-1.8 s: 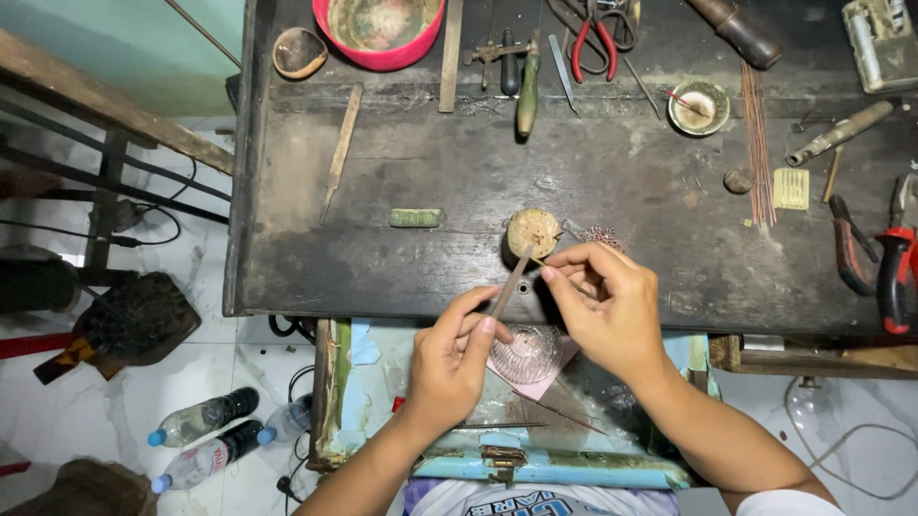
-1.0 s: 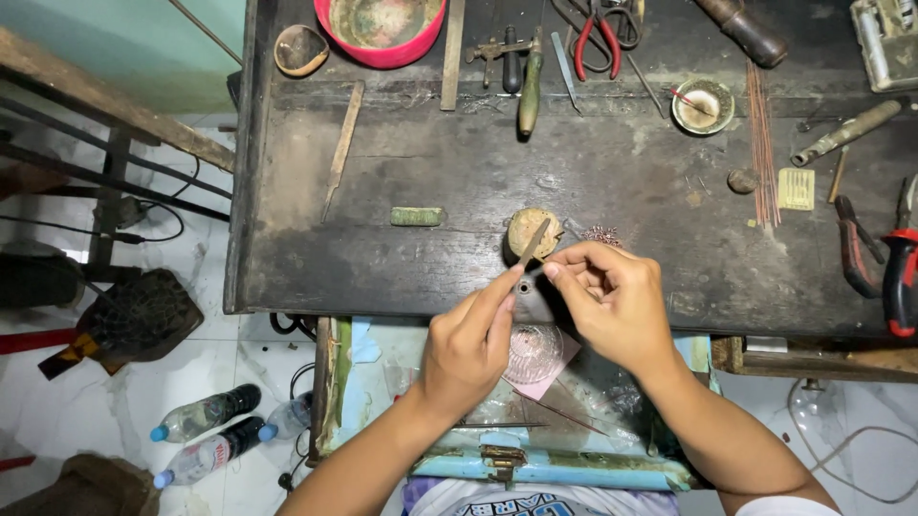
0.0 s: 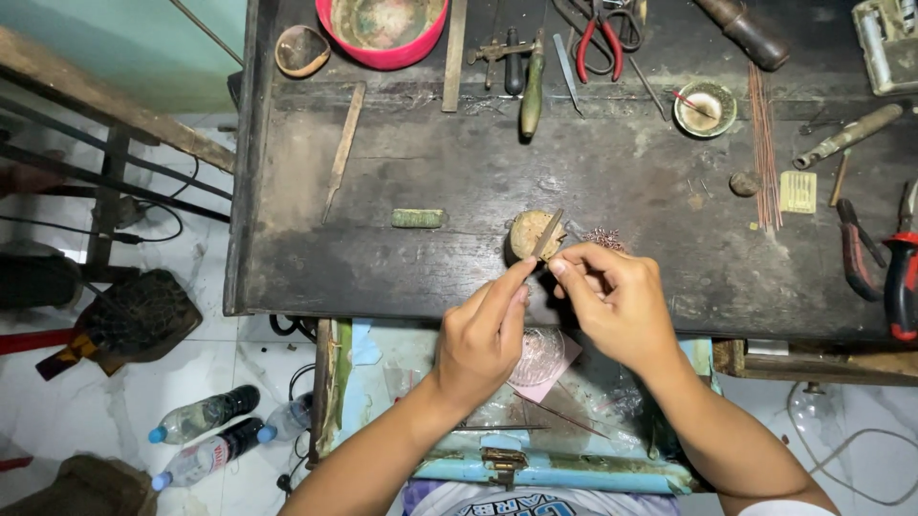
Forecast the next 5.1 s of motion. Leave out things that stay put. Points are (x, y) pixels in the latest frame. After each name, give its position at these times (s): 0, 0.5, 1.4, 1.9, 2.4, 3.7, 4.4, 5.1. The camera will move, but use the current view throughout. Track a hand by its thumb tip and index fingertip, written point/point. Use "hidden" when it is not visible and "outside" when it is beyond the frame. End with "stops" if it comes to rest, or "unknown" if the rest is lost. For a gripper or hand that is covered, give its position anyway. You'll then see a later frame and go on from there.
flat metal hand file: (535, 252) (534, 242) (511, 274) (506, 289) (518, 267) (553, 327) (544, 314) (530, 293)
tiny copper ring: (545, 259) (547, 256) (550, 254) (543, 261) (542, 260) (634, 254) hidden hidden
left hand: (521, 291)/(538, 264) (515, 282)/(533, 249) (488, 302)/(507, 273) (480, 316)/(499, 286) (499, 291)/(519, 261) (537, 366)/(549, 361) (531, 355)/(544, 345) (529, 340)/(540, 330)
right hand: (557, 263)/(550, 272) (559, 261)/(551, 275) (562, 257)/(553, 280) (551, 263)/(549, 284) (550, 263)/(550, 283) (650, 263)/(635, 251) (649, 262)/(633, 259) (652, 254)/(638, 247)

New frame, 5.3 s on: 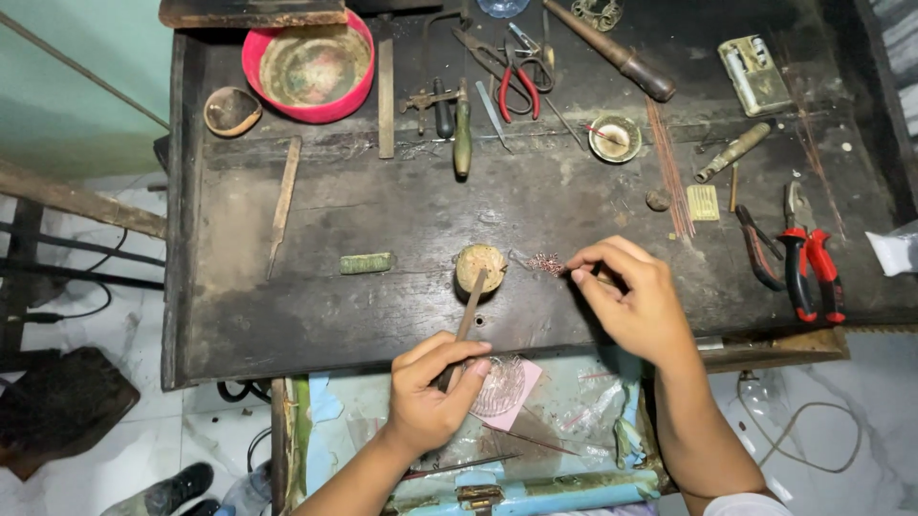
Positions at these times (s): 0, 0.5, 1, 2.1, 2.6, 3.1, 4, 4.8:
flat metal hand file: (468, 318) (452, 308) (450, 301) (460, 327) (466, 309) (469, 308) (463, 320) (472, 299)
tiny copper ring: (567, 269) (484, 347) (476, 344) (482, 289) (481, 289) (483, 289) (487, 291) (490, 294)
left hand: (486, 361)/(489, 348) (480, 354)/(478, 341) (473, 345)/(473, 341) (445, 358)/(456, 322) (456, 343)/(460, 305) (455, 348)/(465, 310) (451, 358)/(454, 318) (458, 325)/(474, 291)
right hand: (578, 270)/(571, 269) (499, 348)/(489, 343) (484, 348)/(484, 341) (492, 293)/(487, 285) (491, 293)/(486, 283) (494, 292)/(486, 287) (496, 292)/(502, 291) (497, 297)/(502, 297)

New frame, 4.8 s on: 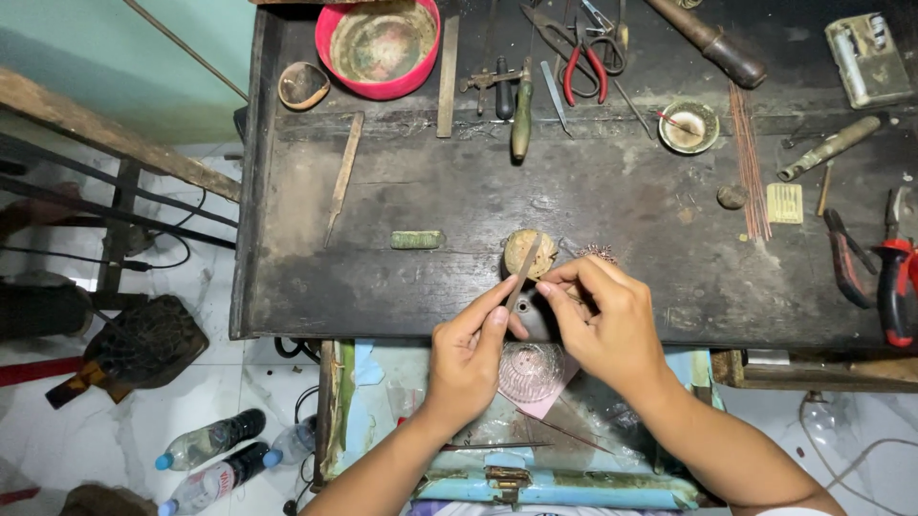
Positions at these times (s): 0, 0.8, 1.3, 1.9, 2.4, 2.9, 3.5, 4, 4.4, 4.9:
flat metal hand file: (518, 284) (519, 281) (515, 289) (531, 272) (528, 247) (519, 273) (555, 343) (543, 324) (512, 285) (506, 287)
tiny copper ring: (536, 281) (536, 279) (538, 277) (539, 274) (542, 270) (535, 317) (624, 263) hidden hidden hidden
tiny copper ring: hidden hidden hidden hidden hidden hidden hidden (620, 265) (607, 274) (529, 319)
left hand: (501, 309)/(520, 276) (504, 298)/(521, 266) (503, 325)/(511, 296) (520, 305)/(533, 277) (518, 280)/(526, 251) (523, 317)/(531, 313) (533, 375)/(543, 373) (524, 361)/(537, 356) (526, 330)/(526, 313) (518, 323)/(519, 316)
right hand: (544, 284)/(548, 285) (548, 283)/(551, 284) (547, 281)/(548, 284) (547, 279)/(546, 289) (549, 273)/(547, 292) (547, 314)/(541, 332) (640, 270)/(629, 262) (637, 273)/(625, 268) (617, 277)/(608, 271) (541, 322)/(534, 317)

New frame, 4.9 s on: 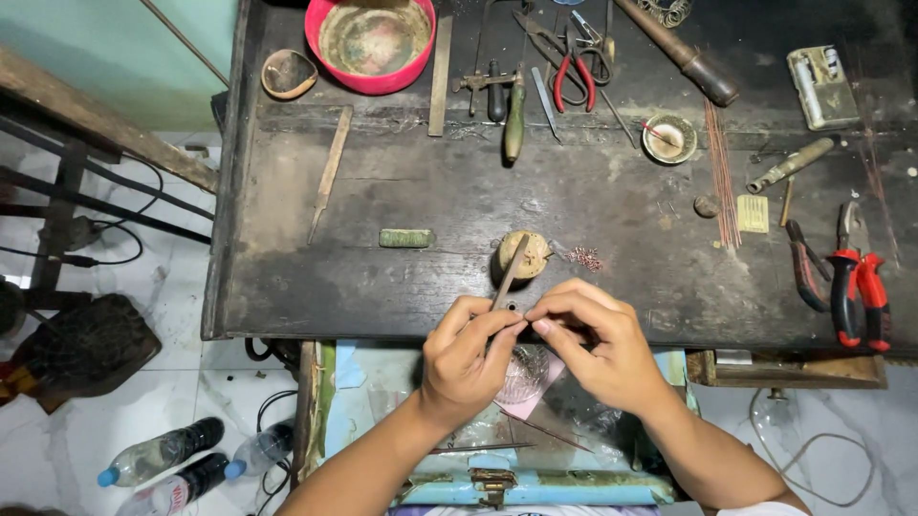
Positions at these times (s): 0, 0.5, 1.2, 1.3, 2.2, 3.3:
flat metal hand file: (505, 287) (501, 281) (501, 280) (499, 280) (496, 318) (511, 296)
tiny copper ring: (526, 320) (526, 318) (524, 316) (524, 313) (524, 280) (529, 282)
left hand: (516, 323)/(517, 316) (517, 314)/(522, 313) (516, 311)/(523, 309) (515, 311)/(523, 307) (478, 344)/(493, 314) (494, 331)/(510, 298)
right hand: (538, 323)/(530, 318) (534, 323)/(532, 316) (532, 317)/(533, 314) (533, 313)/(532, 311) (534, 286)/(530, 277) (540, 283)/(529, 278)

